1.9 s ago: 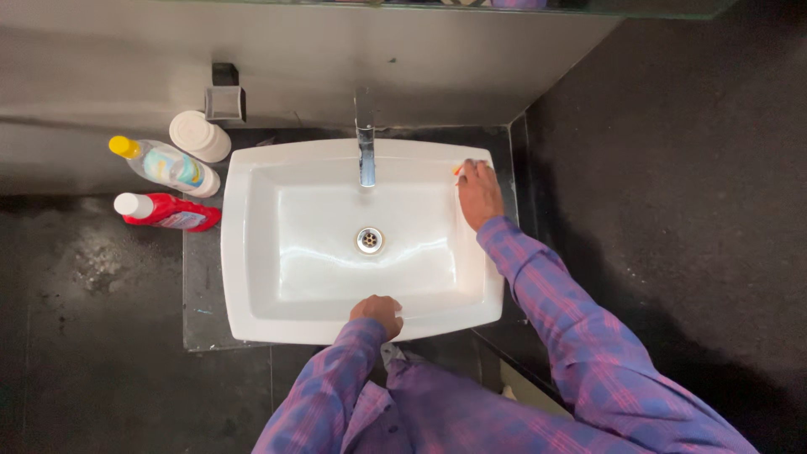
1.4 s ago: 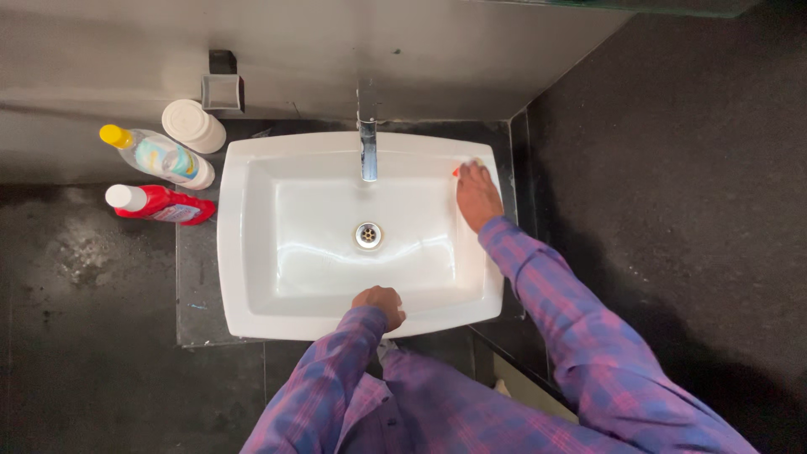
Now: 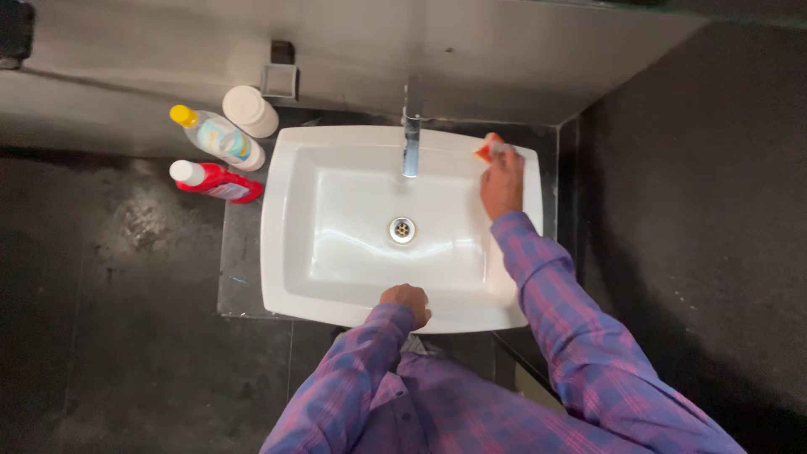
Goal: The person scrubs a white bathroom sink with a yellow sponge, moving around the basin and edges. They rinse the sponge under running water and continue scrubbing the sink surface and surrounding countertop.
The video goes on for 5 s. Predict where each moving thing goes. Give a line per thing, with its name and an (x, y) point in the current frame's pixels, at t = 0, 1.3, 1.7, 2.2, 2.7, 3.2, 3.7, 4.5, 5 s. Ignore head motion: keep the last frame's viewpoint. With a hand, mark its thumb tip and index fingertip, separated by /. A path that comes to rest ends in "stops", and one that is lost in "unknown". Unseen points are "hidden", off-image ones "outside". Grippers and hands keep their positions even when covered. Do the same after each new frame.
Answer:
yellow sponge: (489, 151) (248, 250) (292, 314) (410, 300) (348, 294) (338, 281) (315, 282) (266, 300) (270, 263)
left hand: (428, 314)/(421, 309) (283, 330)/(287, 321) (276, 317)/(279, 298) (308, 324)/(311, 309) (306, 328)/(309, 306) (307, 329)/(311, 304) (301, 329)/(304, 313) (256, 331)/(260, 319) (254, 335)/(259, 324)
right hand: (489, 173)/(493, 148) (264, 260)/(246, 257) (304, 331)/(291, 324) (412, 302)/(418, 302) (360, 296)/(358, 289) (355, 276)/(350, 277) (330, 286)/(326, 279) (285, 315)/(272, 312) (282, 273)/(277, 264)

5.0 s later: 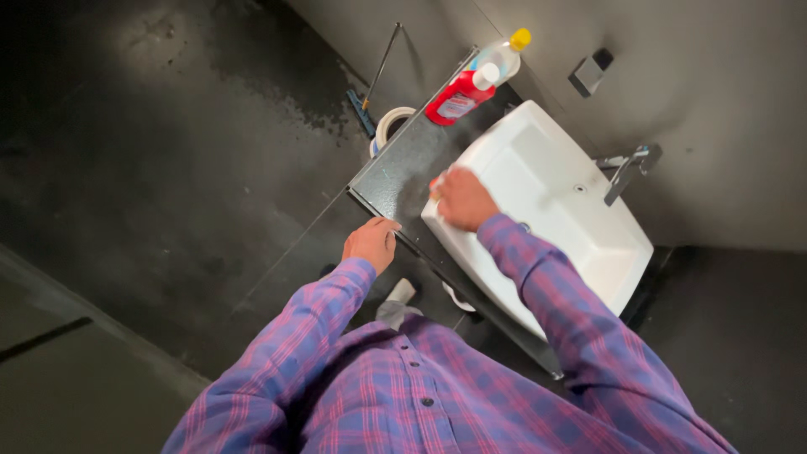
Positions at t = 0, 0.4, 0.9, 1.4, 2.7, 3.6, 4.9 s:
yellow sponge: (438, 188) (477, 153) (444, 194) (504, 136) (479, 284) (518, 331) (429, 212)
red bottle with white cap: (460, 96) (460, 96) (460, 96) (460, 96) (460, 96) (460, 96) (451, 49)
left hand: (390, 234)/(397, 228) (392, 234)/(399, 227) (394, 232)/(400, 224) (404, 244)/(411, 237) (412, 252)/(423, 244) (424, 265)/(447, 259) (430, 70)/(445, 12)
right hand: (443, 203)/(440, 193) (480, 165)/(474, 157) (445, 192)/(456, 191) (502, 132)/(505, 130) (480, 314)/(481, 284) (507, 345)/(520, 334) (430, 219)/(434, 206)

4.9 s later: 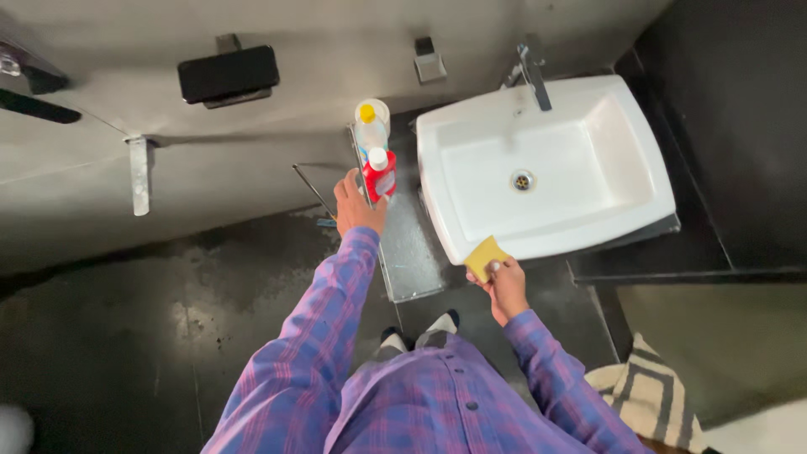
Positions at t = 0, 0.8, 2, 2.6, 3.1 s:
yellow sponge: (485, 259) (442, 224) (459, 224) (459, 206) (457, 211)
red bottle with white cap: (380, 177) (371, 163) (407, 218) (400, 225) (400, 225)
left hand: (386, 200)/(354, 169) (379, 175)/(364, 148) (408, 223)/(408, 202) (365, 200)/(367, 172) (370, 139)/(355, 95)
right hand: (493, 262)/(483, 251) (447, 231)/(446, 220) (462, 233)/(463, 221) (461, 214)/(461, 204) (459, 218)/(461, 209)

